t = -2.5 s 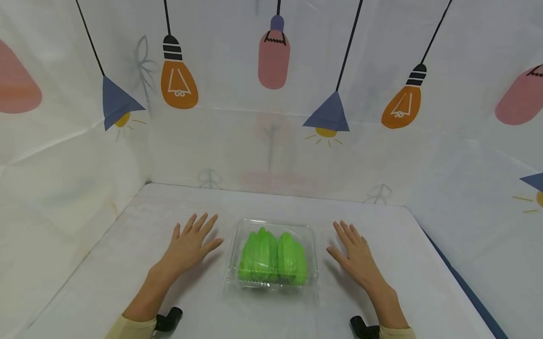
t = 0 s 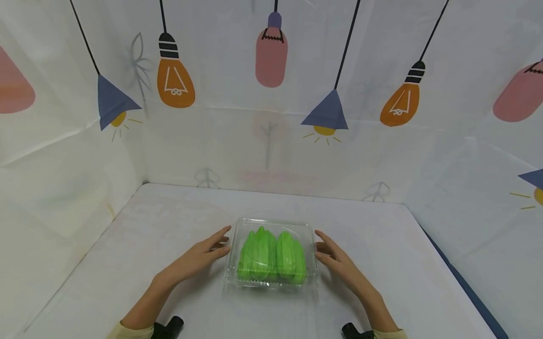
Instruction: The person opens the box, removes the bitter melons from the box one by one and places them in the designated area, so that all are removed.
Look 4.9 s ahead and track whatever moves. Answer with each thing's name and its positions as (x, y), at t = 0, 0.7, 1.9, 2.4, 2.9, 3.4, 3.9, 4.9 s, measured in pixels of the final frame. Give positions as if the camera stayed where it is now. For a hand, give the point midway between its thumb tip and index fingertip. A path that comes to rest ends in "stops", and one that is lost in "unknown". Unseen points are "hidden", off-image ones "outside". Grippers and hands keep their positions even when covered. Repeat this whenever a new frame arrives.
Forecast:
left hand: (228, 239) (229, 241) (231, 243) (230, 243) (231, 244) (231, 244) (230, 248) (229, 258)
right hand: (318, 245) (317, 246) (317, 249) (316, 250) (315, 255) (317, 255) (317, 255) (316, 263)

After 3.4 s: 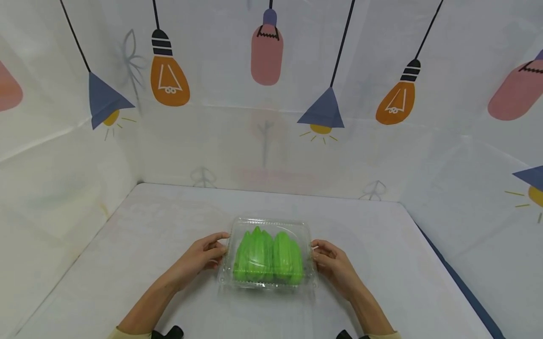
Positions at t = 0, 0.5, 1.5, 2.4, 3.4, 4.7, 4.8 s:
left hand: (227, 245) (226, 248) (224, 258) stops
right hand: (313, 254) (314, 254) (312, 262) (313, 265) (311, 268) (313, 272) (313, 272)

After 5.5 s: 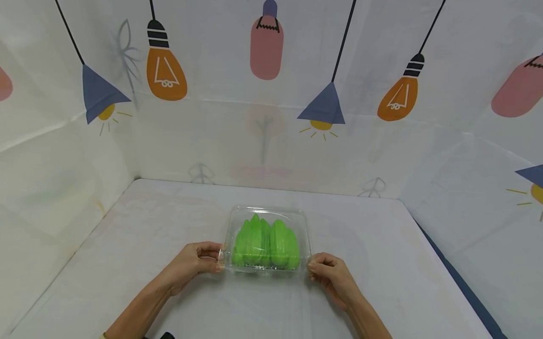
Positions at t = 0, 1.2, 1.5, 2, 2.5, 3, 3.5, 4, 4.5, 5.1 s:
left hand: (222, 261) (223, 262) (223, 262) (223, 263) (221, 264) (223, 263) (223, 259) (222, 254) (222, 252) (222, 250)
right hand: (313, 270) (312, 267) (312, 267) (312, 267) (313, 264) (315, 261) (316, 257) (315, 257) (320, 251) (318, 246)

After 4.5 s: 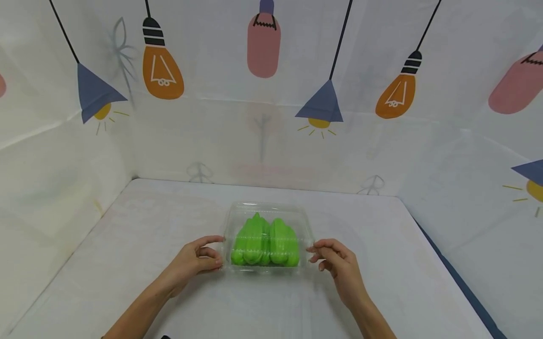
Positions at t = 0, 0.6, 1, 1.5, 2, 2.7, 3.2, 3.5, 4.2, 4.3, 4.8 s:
left hand: (221, 252) (221, 249) (220, 247) (221, 239) (224, 242) (224, 244) unknown
right hand: (319, 249) (317, 245) (316, 242) (318, 238) (322, 229) (325, 215) (326, 204) (323, 200) (317, 198) stops

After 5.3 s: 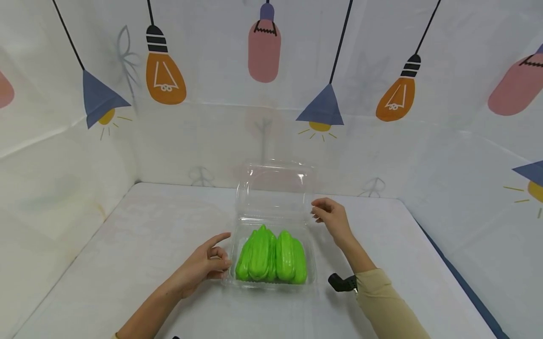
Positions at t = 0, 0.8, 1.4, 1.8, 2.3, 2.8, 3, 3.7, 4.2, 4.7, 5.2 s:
right hand: (315, 208) (314, 211) (312, 213) (311, 215) (312, 215) (317, 213) (317, 211) (309, 209) (300, 220) (291, 229) (286, 241)

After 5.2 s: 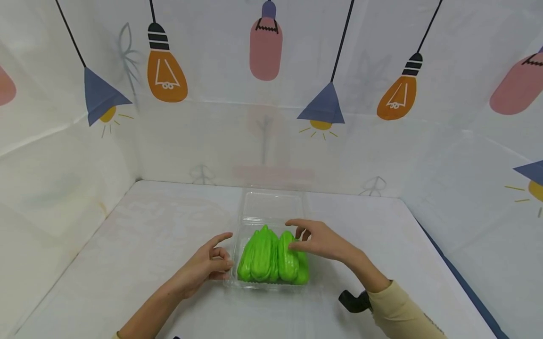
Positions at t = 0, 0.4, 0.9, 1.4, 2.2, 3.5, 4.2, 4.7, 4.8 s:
green bitter melon: (288, 256) (288, 256) (289, 256) (291, 254) (294, 241) (313, 205) (318, 205) stops
right hand: (286, 239) (281, 244) (280, 247) (285, 244) (293, 231) (319, 195) (325, 195) (325, 200) (324, 200)

